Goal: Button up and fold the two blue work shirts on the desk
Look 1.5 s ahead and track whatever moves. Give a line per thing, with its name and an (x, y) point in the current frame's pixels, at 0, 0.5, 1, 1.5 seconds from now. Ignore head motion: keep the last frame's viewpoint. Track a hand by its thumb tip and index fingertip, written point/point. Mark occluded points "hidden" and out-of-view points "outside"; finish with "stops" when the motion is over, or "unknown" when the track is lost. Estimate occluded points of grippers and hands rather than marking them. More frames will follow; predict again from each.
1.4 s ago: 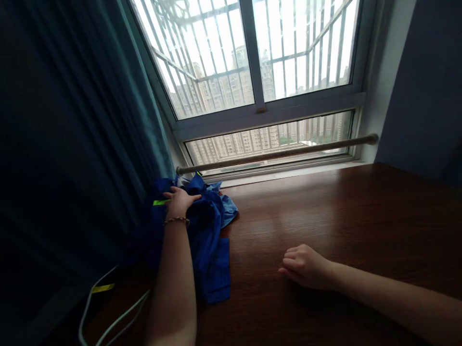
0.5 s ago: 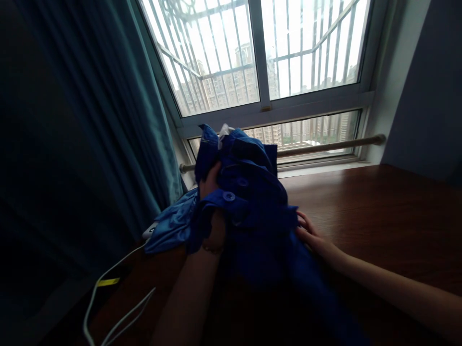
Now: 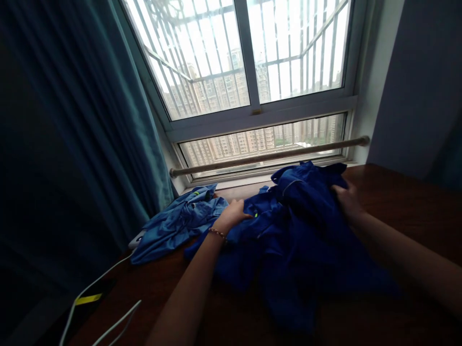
dark blue work shirt with neon stripes: (300, 231) (312, 237) (293, 238) (286, 227)
left hand: (254, 218)/(249, 207) (243, 223)/(243, 222) (204, 197)/(197, 193) (257, 224)/(255, 208)

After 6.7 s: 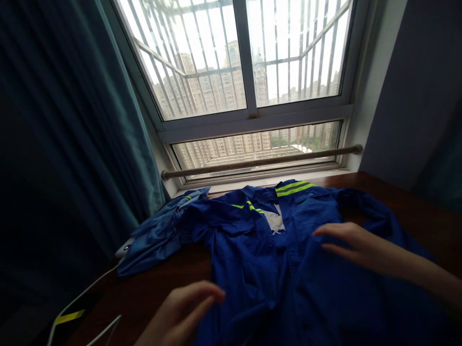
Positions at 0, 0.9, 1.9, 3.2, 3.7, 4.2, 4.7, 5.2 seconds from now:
dark blue work shirt with neon stripes: (285, 264) (278, 252) (279, 256) (280, 260) stops
left hand: (208, 303)/(220, 293) (252, 210)/(252, 206) (260, 212)/(256, 200) (264, 216)/(263, 215) (263, 219)/(264, 216) (264, 218)/(264, 215) (259, 207)/(259, 207) (264, 209)/(262, 209)
right hand: (327, 251)/(313, 240) (284, 200)/(284, 200) (274, 209)/(271, 206) (267, 215)/(266, 216) (268, 206)/(268, 207) (269, 203)/(268, 206) stops

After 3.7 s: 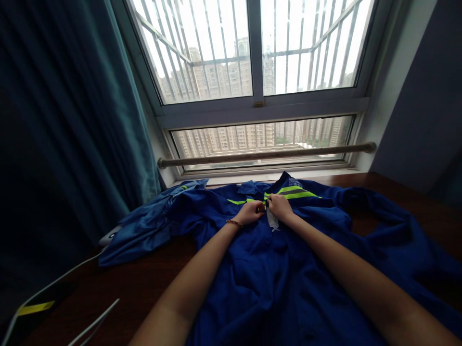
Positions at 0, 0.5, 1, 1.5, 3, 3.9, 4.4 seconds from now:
left hand: (263, 214)/(264, 211) (264, 213)/(265, 211) (259, 201)/(259, 201) (264, 203)/(263, 203) (264, 210)/(264, 208) (265, 201)/(261, 202) (262, 202)/(260, 202)

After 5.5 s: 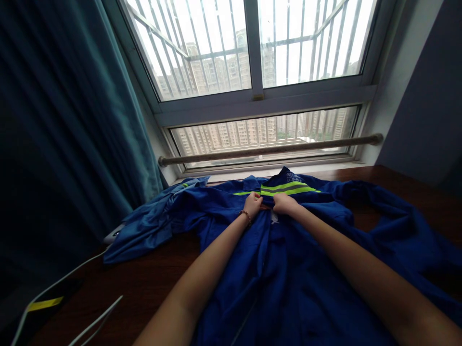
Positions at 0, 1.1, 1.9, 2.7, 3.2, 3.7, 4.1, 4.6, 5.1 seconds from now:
left hand: (265, 198)/(262, 197) (265, 223)/(266, 221) (265, 216)/(267, 218) (266, 213)/(265, 215) (267, 214)/(265, 215) (271, 217)/(268, 220) (269, 217)/(264, 220) (267, 214)/(262, 216) (268, 216)/(263, 216)
right hand: (274, 208)/(276, 207) (281, 206)/(281, 202) (273, 215)/(270, 218) (271, 217)/(268, 214) (272, 217)/(268, 213) (272, 219)/(272, 219) (270, 221)/(271, 222) (270, 220)/(271, 216) (270, 219)/(271, 216)

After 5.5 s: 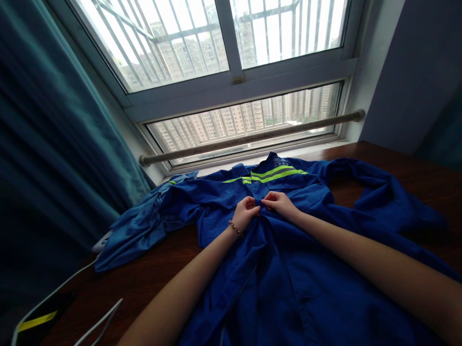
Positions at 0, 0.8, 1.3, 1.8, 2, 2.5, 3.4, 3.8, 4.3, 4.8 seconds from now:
dark blue work shirt with neon stripes: (273, 246) (273, 246) (276, 235) (272, 230) (273, 231) (272, 231) (277, 230) stops
left hand: (263, 208)/(258, 204) (265, 208)/(259, 210) (264, 210)/(263, 201) (252, 202)/(256, 200) (251, 196)/(251, 196) (258, 208)/(255, 198) (271, 226)/(273, 226) (271, 218)/(276, 213) (274, 218)/(273, 213) (276, 225)/(275, 222)
right hand: (261, 202)/(265, 204) (279, 222)/(274, 223) (277, 190)/(277, 194) (275, 194)/(270, 193) (270, 193)/(267, 195) (274, 189)/(272, 189) (281, 186)/(275, 179) (274, 199)/(264, 189) (283, 221)/(277, 212) (283, 223)/(280, 219)

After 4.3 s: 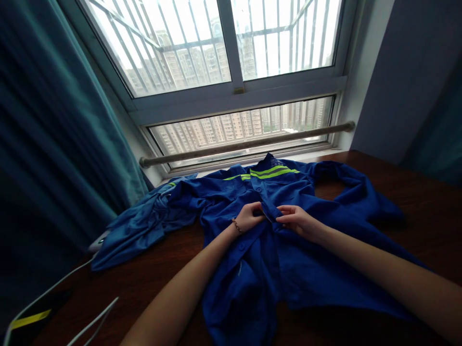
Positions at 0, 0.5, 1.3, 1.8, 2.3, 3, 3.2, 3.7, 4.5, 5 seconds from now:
dark blue work shirt with neon stripes: (274, 231) (275, 231) (275, 232) (275, 232) (275, 233) (274, 233) (275, 234) (275, 234) (274, 232) (271, 219)
left hand: (270, 219)/(269, 215) (271, 225)/(270, 223) (272, 218)/(269, 217) (271, 217)/(271, 216) (278, 211)/(274, 217) (275, 214)/(271, 215) (273, 214)/(270, 214) (272, 219)/(266, 212) (267, 220)/(270, 219) (256, 214)/(261, 204)
right hand: (278, 222)/(273, 213) (278, 224)/(275, 220) (278, 215)/(275, 216) (280, 214)/(274, 215) (279, 217)/(278, 219) (277, 218)/(279, 215) (277, 218)/(278, 214) (278, 218)/(279, 220) (279, 215)/(281, 218) (298, 257)/(282, 242)

